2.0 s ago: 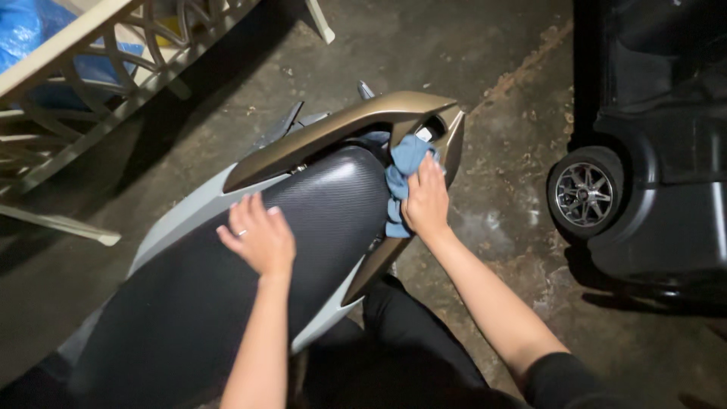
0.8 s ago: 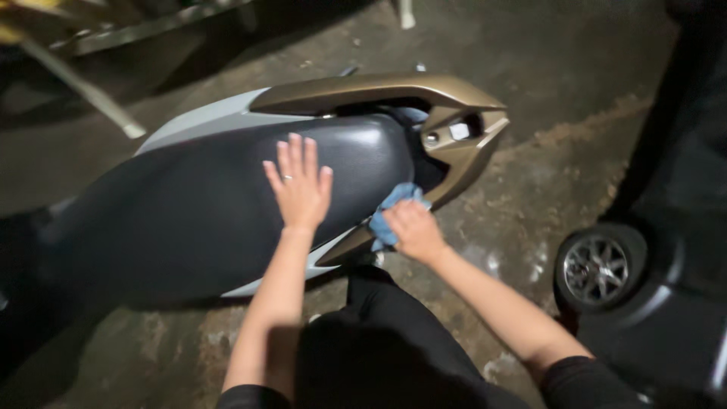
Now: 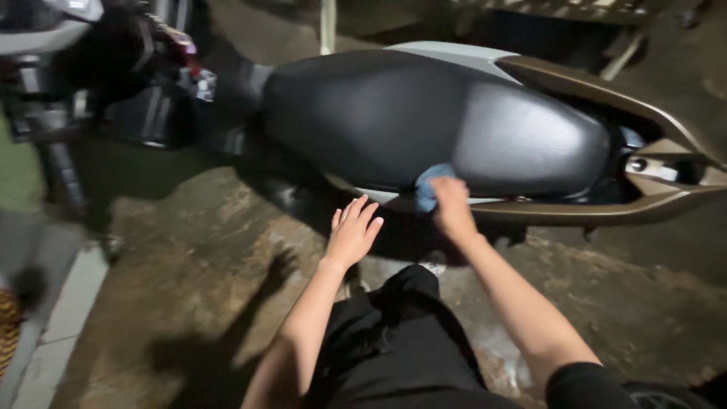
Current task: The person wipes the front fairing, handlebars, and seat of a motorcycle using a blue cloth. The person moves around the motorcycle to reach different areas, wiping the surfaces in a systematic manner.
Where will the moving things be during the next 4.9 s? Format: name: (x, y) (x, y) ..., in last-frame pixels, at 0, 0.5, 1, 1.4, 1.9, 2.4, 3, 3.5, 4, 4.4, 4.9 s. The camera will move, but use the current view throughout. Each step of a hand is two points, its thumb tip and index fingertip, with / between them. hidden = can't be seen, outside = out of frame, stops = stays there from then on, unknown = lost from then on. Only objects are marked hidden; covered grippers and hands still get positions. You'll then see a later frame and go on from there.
blue cloth: (432, 186) (450, 122) (372, 76) (299, 72) (303, 134) (395, 74) outside outside outside outside outside
left hand: (379, 222)/(374, 206) (334, 203)/(328, 183) (309, 155)/(306, 139) (289, 147)/(285, 134) (290, 149)/(287, 141) (281, 145)/(279, 136) (92, 55)/(93, 44) (36, 126)/(38, 115) outside outside outside
right hand: (441, 201)/(431, 182) (434, 147)/(450, 114) (361, 89)/(371, 63) (292, 76)/(297, 61) (321, 155)/(312, 144) (383, 104)/(390, 76) (80, 11)/outside outside outside outside outside

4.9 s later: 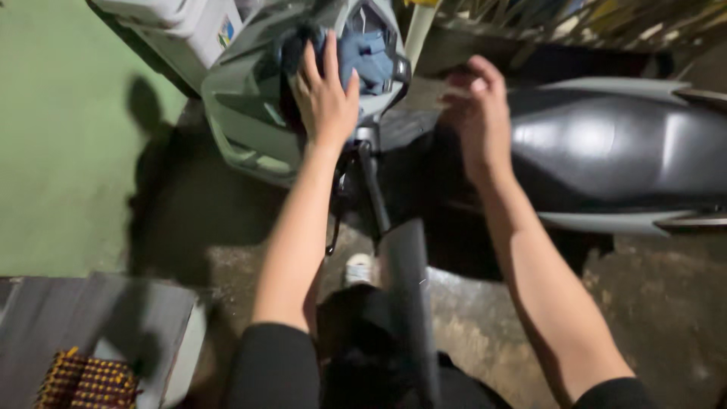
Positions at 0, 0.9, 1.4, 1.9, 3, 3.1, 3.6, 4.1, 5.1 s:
blue cloth: (344, 59) (365, 7) (354, 2) outside outside (294, 15) (231, 98) (264, 98) (286, 61)
left hand: (356, 78)/(332, 39) (365, 18)/outside (357, 47)/outside (338, 59)/outside (211, 3)/outside (207, 2)/outside (217, 27)/(228, 10) (249, 98)/(260, 65) (203, 44)/(213, 28)
right hand: (476, 88)/(472, 62) (476, 28)/outside (356, 69)/(353, 17) (317, 54)/outside (287, 17)/outside (260, 38)/(277, 22) (224, 131)/(225, 105) (237, 132)/(244, 114) (256, 94)/(269, 63)

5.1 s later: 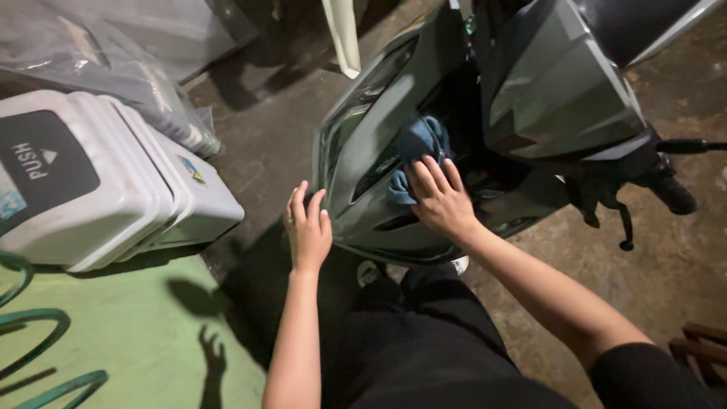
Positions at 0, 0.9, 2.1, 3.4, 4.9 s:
blue cloth: (418, 157) (393, 193) (349, 173) (520, 210) (368, 246)
left hand: (324, 212)/(322, 192) (315, 231)/(311, 212) (345, 213)/(344, 193) (457, 242)/(460, 220) (376, 298)/(365, 279)
right hand: (413, 205)/(408, 171) (415, 234)/(394, 212) (337, 219)/(327, 194) (514, 212)/(517, 206) (399, 268)/(372, 255)

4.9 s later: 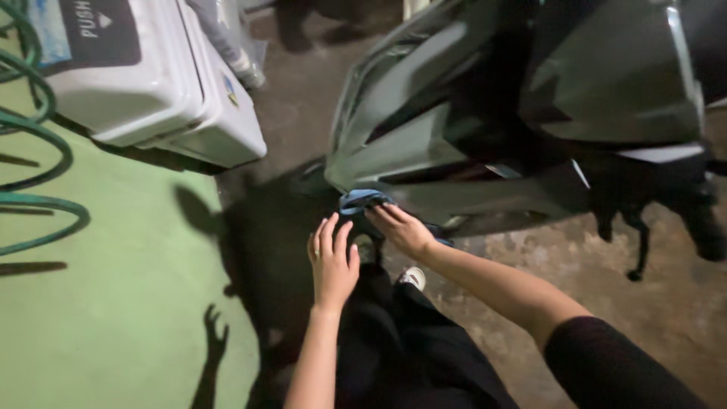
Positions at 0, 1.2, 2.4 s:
blue cloth: (366, 203) (493, 151) (481, 109)
left hand: (355, 246)/(349, 223) (407, 214)/(405, 190) (435, 190)/(439, 167)
right hand: (389, 234)/(367, 214) (505, 151)/(511, 174) (469, 152)/(481, 108)

